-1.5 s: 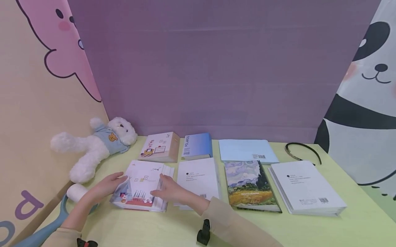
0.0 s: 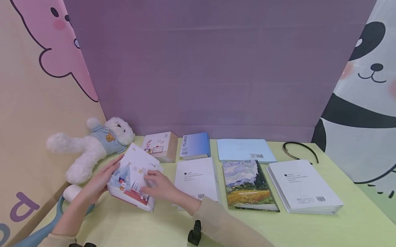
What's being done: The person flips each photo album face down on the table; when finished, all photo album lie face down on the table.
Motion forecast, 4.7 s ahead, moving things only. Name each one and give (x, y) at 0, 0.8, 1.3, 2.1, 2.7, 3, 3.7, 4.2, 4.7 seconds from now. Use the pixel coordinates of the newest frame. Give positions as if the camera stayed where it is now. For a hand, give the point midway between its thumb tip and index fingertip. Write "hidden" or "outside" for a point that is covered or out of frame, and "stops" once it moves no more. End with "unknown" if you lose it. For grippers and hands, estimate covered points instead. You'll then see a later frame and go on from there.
white illustrated photo album with blue spine: (134, 178) (135, 176) (143, 174) (152, 175) (148, 182) (147, 182) (145, 184) stops
left hand: (133, 156) (142, 155) (146, 160) (153, 173) (155, 182) (154, 184) (152, 186) (153, 186) (154, 176)
right hand: (153, 180) (150, 170) (158, 165) (167, 163) (169, 173) (168, 179) (165, 186) (163, 187) (174, 177)

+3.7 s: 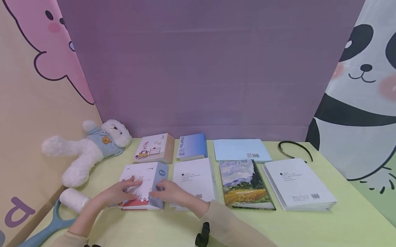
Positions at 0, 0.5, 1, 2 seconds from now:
left hand: (150, 187) (150, 188) (152, 177) unknown
right hand: (162, 187) (161, 188) (172, 178) unknown

